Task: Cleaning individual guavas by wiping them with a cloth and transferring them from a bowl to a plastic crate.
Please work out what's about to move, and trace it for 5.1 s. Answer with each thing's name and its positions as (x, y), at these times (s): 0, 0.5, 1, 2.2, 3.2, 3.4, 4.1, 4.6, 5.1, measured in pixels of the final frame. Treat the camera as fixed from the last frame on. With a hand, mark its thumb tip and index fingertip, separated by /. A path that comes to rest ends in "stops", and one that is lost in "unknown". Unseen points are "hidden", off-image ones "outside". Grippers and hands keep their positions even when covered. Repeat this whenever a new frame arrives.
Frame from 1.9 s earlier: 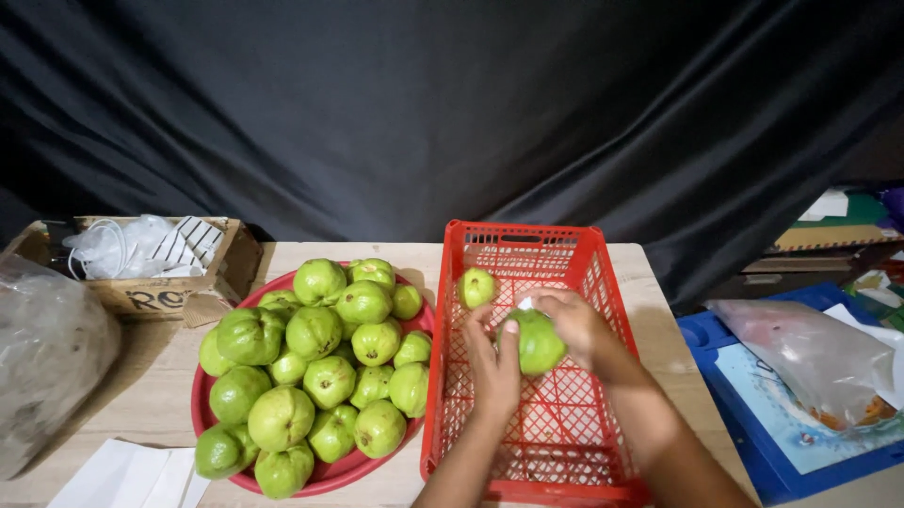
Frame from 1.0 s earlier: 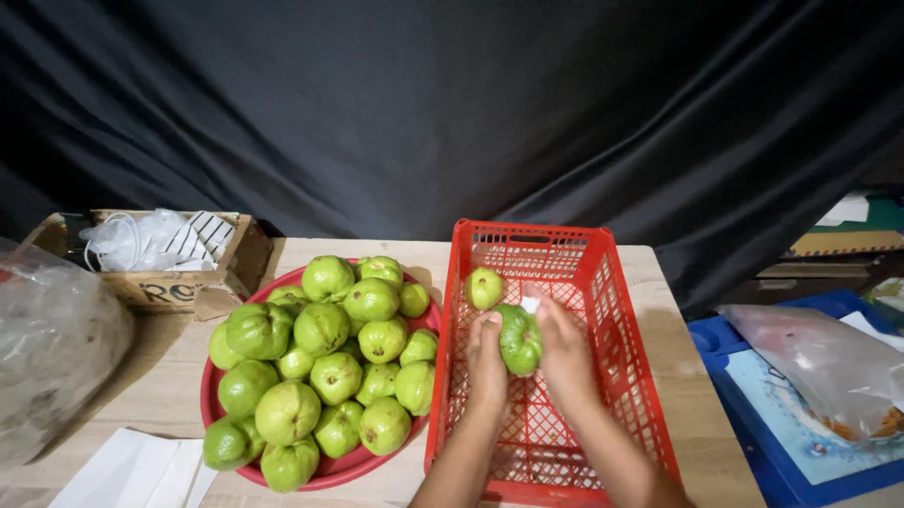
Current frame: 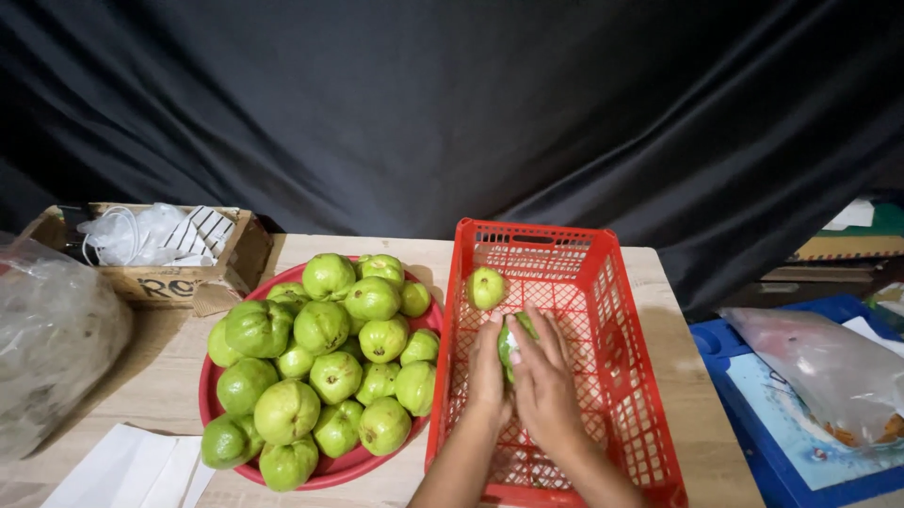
green guava with orange patch: (516, 346) (535, 354) (545, 355) (500, 323) (494, 328) (517, 330) (517, 339) (527, 347) (507, 342)
crumpled white wiping cloth: (516, 357) (528, 308) (541, 324) (495, 340) (520, 318) (529, 294) (502, 343) (545, 314) (522, 328)
left hand: (500, 318)/(515, 324) (534, 336)/(528, 313) (565, 383)/(546, 333) (476, 317)/(510, 321) (463, 321)/(506, 312) (479, 317)/(526, 320) (497, 320)/(517, 337) (506, 324)/(520, 319) (478, 326)/(517, 331)
right hand: (521, 355)/(514, 312) (538, 311)/(530, 310) (552, 322)/(532, 312) (495, 344)/(495, 302) (523, 315)/(505, 314) (536, 297)/(525, 305) (511, 356)/(500, 317) (546, 307)/(526, 303) (543, 318)/(521, 310)

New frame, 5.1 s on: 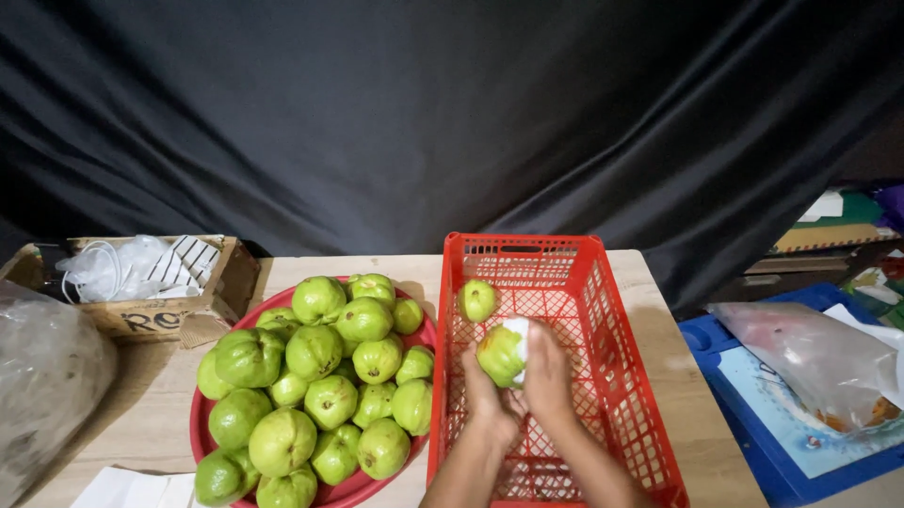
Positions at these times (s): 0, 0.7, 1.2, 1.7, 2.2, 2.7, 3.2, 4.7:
green guava with orange patch: (504, 354) (498, 348) (535, 361) (537, 378) (533, 374) (554, 404) (542, 368) (492, 345)
crumpled white wiping cloth: (518, 339) (518, 342) (558, 353) (554, 348) (563, 357) (552, 342) (573, 374) (545, 377)
left hand: (474, 340)/(513, 342) (469, 343)/(496, 333) (517, 333)/(523, 341) (544, 356)/(535, 347) (537, 352)/(532, 344) (562, 382)/(564, 370) (511, 342)/(531, 357) (524, 336)/(471, 336)
right hand: (538, 327)/(516, 321) (509, 334)/(508, 308) (547, 319)/(530, 311) (537, 329)/(522, 334) (545, 340)/(529, 333) (544, 346)/(518, 339) (558, 334)/(538, 332) (548, 352)/(530, 355)

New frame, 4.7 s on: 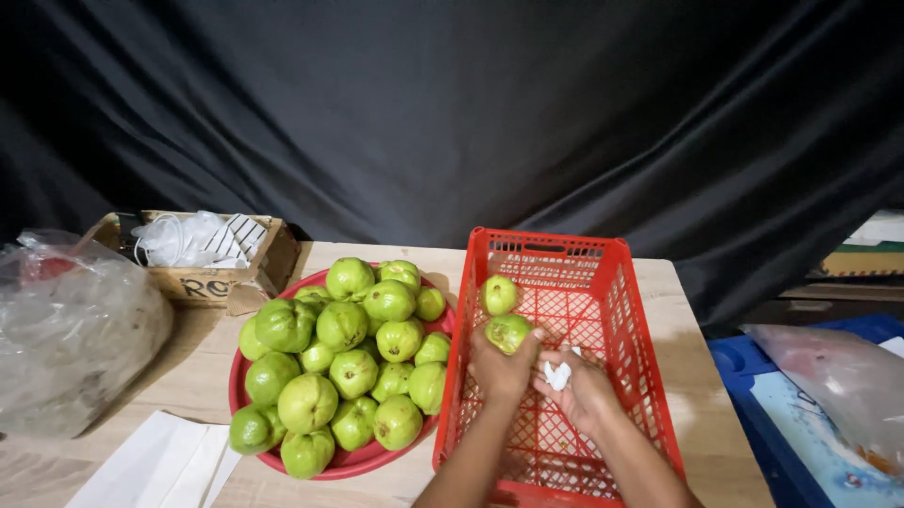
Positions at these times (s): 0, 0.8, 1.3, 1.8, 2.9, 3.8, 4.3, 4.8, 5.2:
green guava with orange patch: (508, 339) (539, 299) stops
crumpled white wiping cloth: (558, 374) (573, 377) (573, 391) (572, 377) (571, 384) (584, 366) (592, 355) stops
large pale green guava: (308, 402) (308, 402) (308, 402) (308, 402) (331, 377) (558, 354) (568, 368) (575, 378) (547, 370)
left hand: (540, 332)/(490, 329) (556, 317)/(532, 278) (556, 313)/(526, 269) (511, 288)/(485, 263) (339, 394)/(295, 374) (554, 330)/(554, 338) (563, 339)/(562, 349) (566, 344)/(574, 348) (526, 334)/(539, 345)
right hand: (563, 350)/(545, 352) (608, 351)/(553, 355) (598, 362)/(552, 369) (590, 346)/(555, 359) (556, 354)/(548, 355) (557, 348)/(555, 319) (595, 328)/(570, 324) (590, 331)/(575, 325) (560, 339)/(548, 326)

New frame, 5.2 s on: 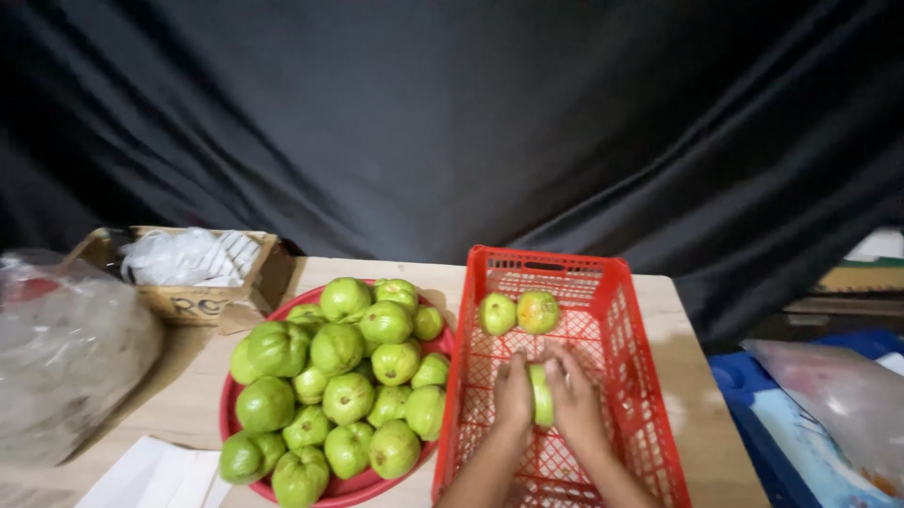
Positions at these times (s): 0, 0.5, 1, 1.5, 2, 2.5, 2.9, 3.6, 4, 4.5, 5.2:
large pale green guava: (541, 394) (540, 384) (560, 395) (560, 395) (564, 395) (552, 383) (567, 399) (566, 423) (558, 395) (568, 402) (567, 404)
left hand: (520, 355)/(533, 366) (537, 349)/(538, 358) (551, 367)/(556, 368) (546, 362)/(560, 362) (548, 359)/(561, 363) (540, 346)/(554, 366) (552, 361)/(570, 362) (564, 392)/(566, 398) (535, 351)/(545, 381) (561, 368)/(566, 380) (559, 374)/(547, 383)
right hand: (554, 362)/(542, 347) (544, 369)/(539, 342) (580, 358)/(563, 352) (581, 353)/(559, 350) (581, 351)/(556, 349) (566, 361)/(551, 348) (581, 358)/(566, 354) (565, 370)/(556, 379) (586, 353)/(556, 354) (582, 362)/(570, 362) (581, 362)/(565, 356)

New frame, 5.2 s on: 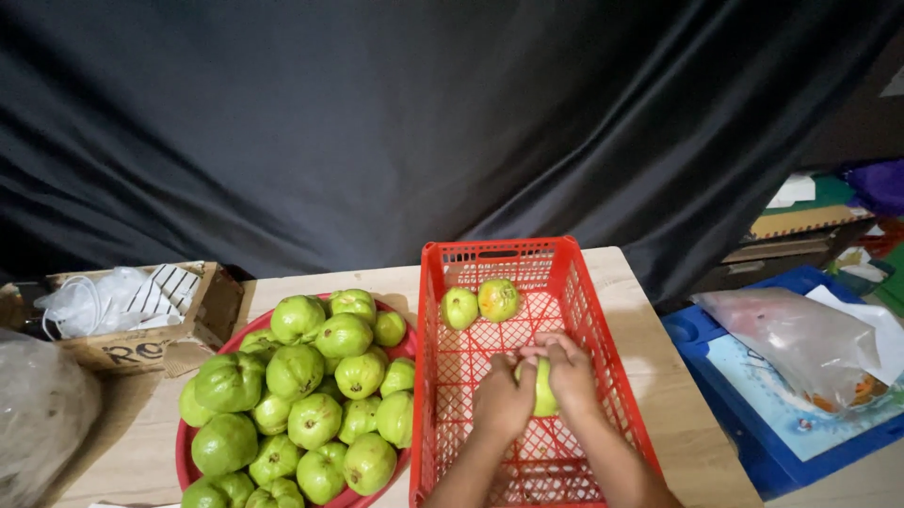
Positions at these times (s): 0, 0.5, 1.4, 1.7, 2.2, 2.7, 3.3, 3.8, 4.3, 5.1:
large pale green guava: (541, 385) (527, 382) (552, 394) (538, 363) (507, 371) (523, 373) (507, 368) (513, 365) (520, 368) (530, 356)
left hand: (529, 358)/(519, 368) (525, 353)/(523, 356) (545, 373)/(545, 359) (513, 348)/(513, 355) (533, 383)/(492, 354) (546, 404)/(509, 369) (533, 393)/(487, 350) (537, 396)/(498, 356) (537, 397)/(504, 350) (536, 374)/(519, 365)
right hand: (549, 343)/(533, 339) (532, 348)/(517, 336) (535, 339)/(523, 344) (548, 324)/(523, 334) (501, 345)/(492, 339) (511, 341)/(510, 355) (492, 340)/(491, 337) (506, 334)/(495, 334) (511, 342)/(499, 337) (543, 330)/(552, 324)

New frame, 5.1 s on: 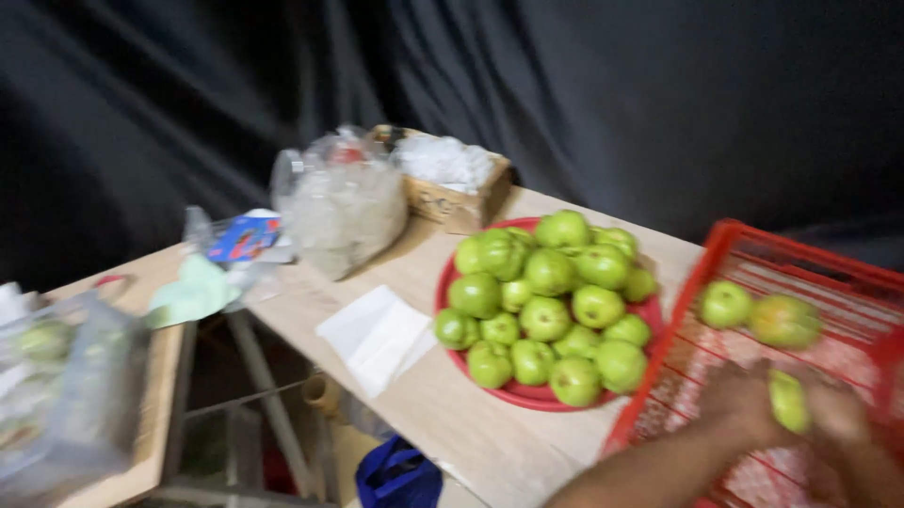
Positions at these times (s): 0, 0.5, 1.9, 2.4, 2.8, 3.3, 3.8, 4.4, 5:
crumpled white wiping cloth: hidden hidden (852, 402) (820, 371) (831, 386) hidden hidden hidden hidden
large pale green guava: (788, 401) (778, 379) (835, 430) (777, 370) (787, 384) (786, 378) (776, 386) (798, 388) (803, 399)
left hand: (813, 420)/(782, 398) (792, 406)/(773, 372) (831, 470)/(840, 393) (796, 349)/(783, 367) (802, 361)/(772, 380) (767, 344)/(788, 391) (785, 356)/(756, 386) (777, 346)/(824, 414) (825, 375)/(794, 393)
right hand: (814, 387)/(833, 388) (767, 362)/(756, 346) (822, 351)/(791, 365) (830, 355)/(812, 335) (844, 372)/(810, 354) (840, 356)/(805, 348) (820, 359)/(796, 350) (847, 370)/(813, 366) (840, 364)/(800, 347)

